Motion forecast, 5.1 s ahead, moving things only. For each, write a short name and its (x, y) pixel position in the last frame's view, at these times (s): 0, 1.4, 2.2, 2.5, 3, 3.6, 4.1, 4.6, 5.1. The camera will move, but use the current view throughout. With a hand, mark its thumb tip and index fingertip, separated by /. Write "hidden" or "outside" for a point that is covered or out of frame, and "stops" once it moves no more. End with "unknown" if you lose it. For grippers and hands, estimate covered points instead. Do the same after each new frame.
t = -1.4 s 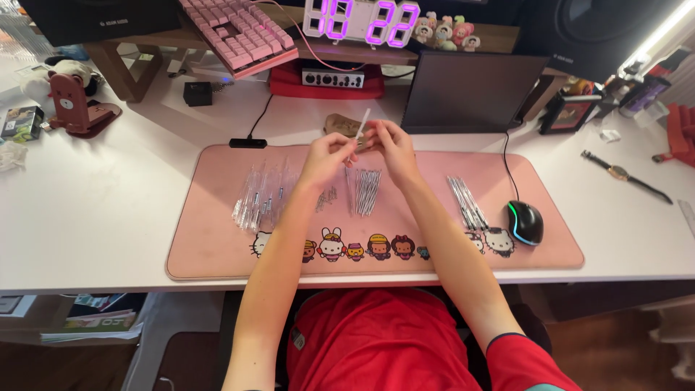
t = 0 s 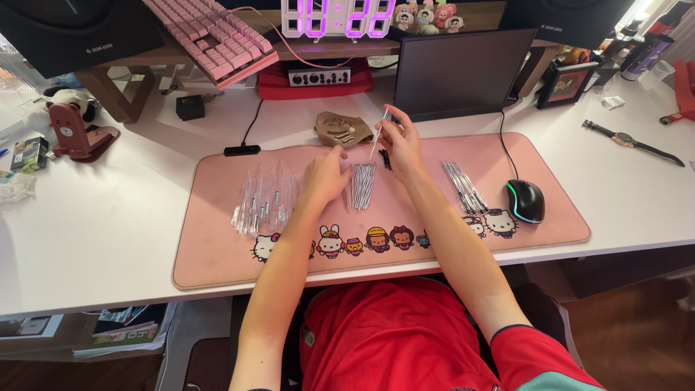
clear pen barrel: (346, 189) (338, 187) (341, 159) (344, 159) (349, 176) stops
left hand: (351, 169)/(345, 159) (344, 167)/(340, 151) (342, 147)/(334, 133) (349, 144)/(345, 136) (360, 157)/(363, 149) stops
right hand: (384, 121)/(387, 107) (384, 121)/(386, 106) (388, 119)/(392, 104) (388, 118)/(393, 104) (393, 114)/(398, 103) (395, 114)/(401, 102) (391, 115)/(396, 104) (386, 117)/(390, 107) (379, 121)/(381, 111)

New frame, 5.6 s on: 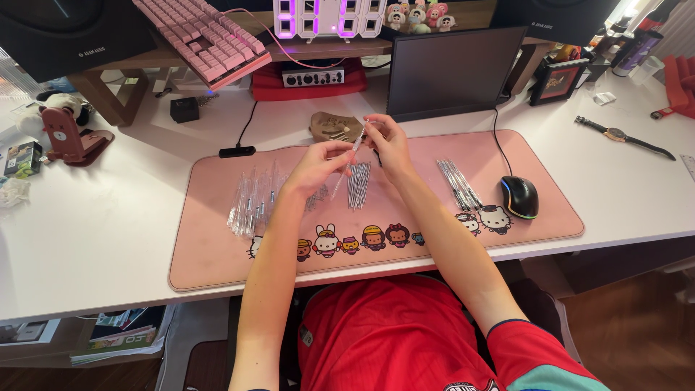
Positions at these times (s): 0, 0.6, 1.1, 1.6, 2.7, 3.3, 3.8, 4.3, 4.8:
white pen refill: (354, 148) (346, 160) (345, 162) (344, 163) (341, 163) (340, 163) (334, 161) (336, 186) (334, 189)
clear pen barrel: (344, 172) (343, 167) (341, 168) (341, 167) (340, 165) (340, 165) (333, 162) (336, 187) (335, 190)
left hand: (353, 154)/(356, 146) (353, 151)/(355, 143) (352, 149)/(353, 142) (352, 148)/(353, 142) (349, 144)/(349, 139) (349, 144)/(348, 139) (337, 146)/(327, 132) (342, 173)/(338, 159) (341, 172)/(336, 158)
right hand: (367, 125)/(365, 118) (360, 129)/(355, 127) (359, 130)/(353, 129) (359, 131)/(354, 130) (354, 132)/(349, 126) (354, 132)/(348, 125) (361, 128)/(354, 120) (380, 121)/(380, 120) (383, 154)/(388, 151)

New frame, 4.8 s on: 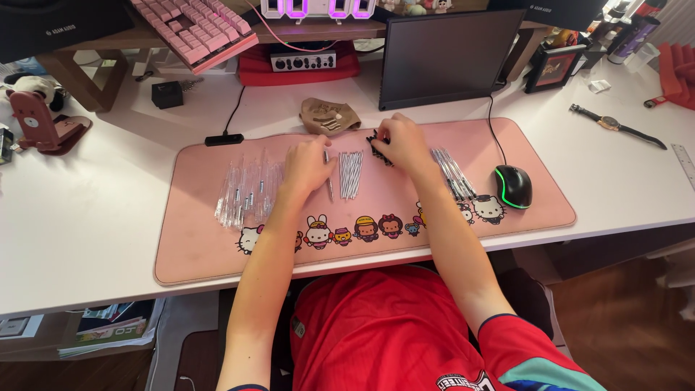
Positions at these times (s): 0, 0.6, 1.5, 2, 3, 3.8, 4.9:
small black pen part: hidden (373, 141) (321, 120) (271, 108) (331, 104) (331, 110) (332, 112)
left hand: (334, 161)/(329, 147) (333, 156)/(326, 145) (326, 120)/(334, 121) (278, 113)/(283, 110) (328, 113)/(326, 110) (340, 120)/(337, 115) (331, 119)/(332, 112)
right hand: (378, 143)/(382, 139) (376, 146)/(381, 146) (325, 122)/(324, 121) (304, 117)/(304, 109) (334, 122)/(339, 112) (337, 106)/(334, 112) (341, 105)/(338, 110)

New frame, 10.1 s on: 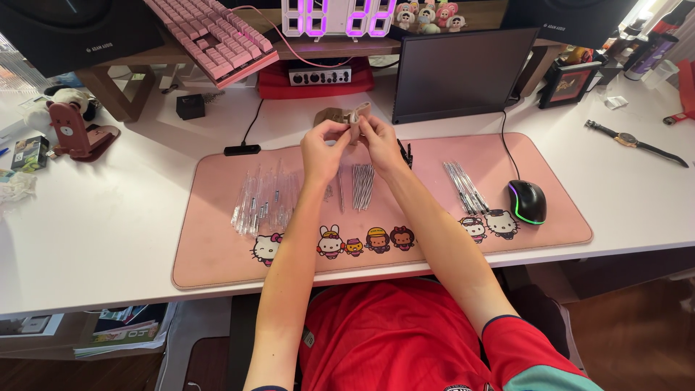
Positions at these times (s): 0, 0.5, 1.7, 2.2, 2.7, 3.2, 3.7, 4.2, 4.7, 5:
left hand: (354, 132)/(353, 124) (352, 133)/(351, 126) (348, 128)/(344, 120) (349, 128)/(346, 122) (332, 120)/(333, 117) (348, 125)/(340, 117) (350, 129)/(349, 128) (354, 137)/(351, 130) (349, 134)/(349, 131) (349, 132)/(351, 131)

